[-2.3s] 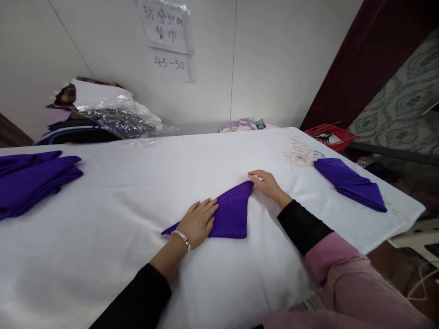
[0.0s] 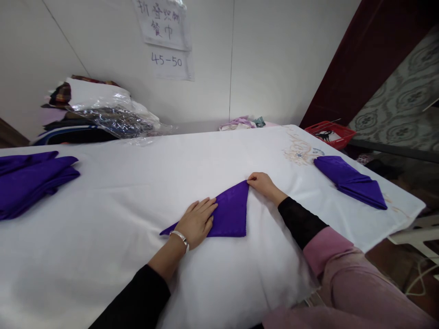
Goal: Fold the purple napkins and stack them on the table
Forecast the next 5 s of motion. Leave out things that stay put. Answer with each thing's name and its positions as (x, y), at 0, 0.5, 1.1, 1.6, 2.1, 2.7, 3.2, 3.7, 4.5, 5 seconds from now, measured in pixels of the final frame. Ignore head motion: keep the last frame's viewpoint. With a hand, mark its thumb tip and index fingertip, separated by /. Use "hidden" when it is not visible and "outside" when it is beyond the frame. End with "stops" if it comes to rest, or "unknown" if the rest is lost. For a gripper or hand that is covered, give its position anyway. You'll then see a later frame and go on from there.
left hand: (211, 217)/(219, 205) (211, 216)/(219, 205) (211, 216)/(218, 205) (211, 216)/(218, 206) (210, 210)/(210, 198) (207, 206)/(206, 210) (205, 206)/(206, 212) (205, 206)/(206, 211) (205, 205)/(204, 212) (201, 207)/(201, 204)

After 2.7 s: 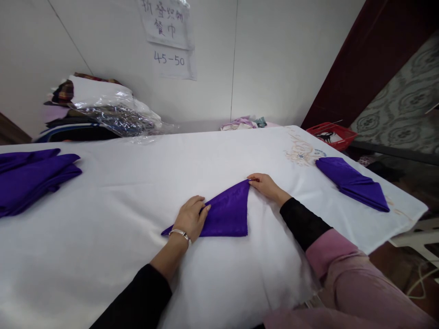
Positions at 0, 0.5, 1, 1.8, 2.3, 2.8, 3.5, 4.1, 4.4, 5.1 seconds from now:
purple triangular folded napkin: (224, 216) (224, 215) (223, 216) (223, 215) (222, 214) (228, 211) (228, 211) (228, 211) (229, 212) (233, 215)
left hand: (209, 206)/(208, 210) (207, 205)/(207, 212) (207, 205)/(207, 211) (206, 205)/(206, 212) (203, 206)/(202, 203) (201, 214)/(214, 207) (202, 215)/(215, 204) (202, 214)/(216, 204) (205, 211)/(214, 207) (212, 216)/(218, 212)
right hand: (250, 182)/(246, 181) (253, 179)/(253, 181) (250, 183)/(250, 185) (249, 181)/(248, 183) (250, 181)/(247, 182) (260, 182)/(255, 184) (217, 222)/(215, 196) (248, 187)/(245, 186) (254, 189)/(256, 190) (264, 206)/(259, 199)

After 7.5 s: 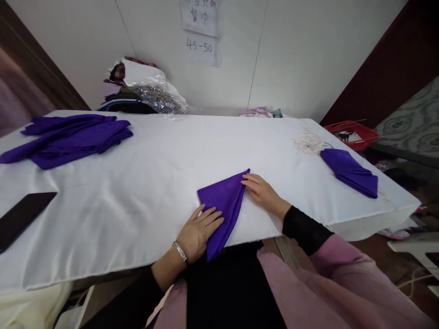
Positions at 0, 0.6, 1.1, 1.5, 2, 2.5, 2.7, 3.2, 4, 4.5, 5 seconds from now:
purple triangular folded napkin: (222, 205) (223, 203) (223, 203) (223, 204) (222, 204) (223, 204) (223, 204) (234, 192) stops
left hand: (211, 230)/(225, 220) (215, 240)/(231, 221) (219, 243)/(233, 223) (220, 245)/(234, 227) (219, 245)/(234, 227) (217, 245)/(234, 228) (217, 242)/(234, 225) (232, 193)/(233, 194) (248, 180)/(246, 175) (244, 170)/(241, 175) (246, 170)/(244, 176)
right hand: (250, 188)/(240, 184) (246, 192)/(238, 191) (238, 196)/(231, 198) (245, 198)/(232, 197) (240, 198)/(232, 201) (245, 203)/(237, 206) (243, 207)/(236, 206) (242, 210)/(238, 190) (256, 190)/(255, 178) (247, 176)/(249, 178) (249, 174)/(252, 176)

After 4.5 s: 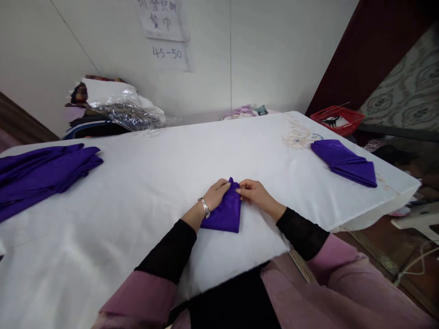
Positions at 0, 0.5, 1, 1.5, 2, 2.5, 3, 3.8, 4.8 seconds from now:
purple triangular folded napkin: (225, 211) (225, 212) (225, 214) (227, 213) (226, 212) (226, 210) (215, 188) (211, 214) (214, 213)
left hand: (231, 184)/(229, 189) (234, 185)/(233, 191) (237, 186)/(234, 194) (228, 195)/(224, 204) (225, 198)/(221, 198) (205, 213)/(202, 211) (190, 199)/(190, 200) (233, 224)/(228, 203) (221, 230)/(213, 205)
right hand: (236, 190)/(238, 191) (237, 189)/(241, 189) (238, 190)/(242, 191) (241, 189)/(244, 192) (242, 189)/(244, 192) (241, 189)/(238, 189) (244, 180)/(239, 180) (247, 215)/(242, 215) (230, 238)/(230, 208)

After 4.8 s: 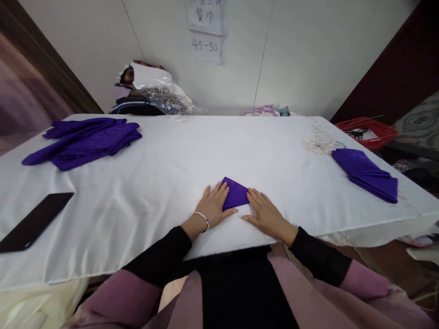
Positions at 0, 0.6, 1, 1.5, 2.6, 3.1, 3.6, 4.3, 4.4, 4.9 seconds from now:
purple triangular folded napkin: (231, 195) (226, 196) (237, 197) (247, 195) (269, 181) (330, 166) (329, 160) stops
left hand: (236, 210)/(230, 188) (230, 192)/(227, 190) (238, 196)/(242, 189) (252, 193)/(254, 187) (259, 182)/(257, 178) (263, 186)/(260, 185) (262, 185)/(261, 188) (264, 187)/(262, 188) stops
right hand: (243, 218)/(245, 194) (245, 202)/(242, 198) (243, 203)/(241, 173) (255, 197)/(248, 186) (271, 175)/(270, 172) (324, 150)/(323, 151) (324, 149)/(326, 146) (318, 164)/(320, 158) (322, 163)/(322, 157) (329, 171)/(327, 159)

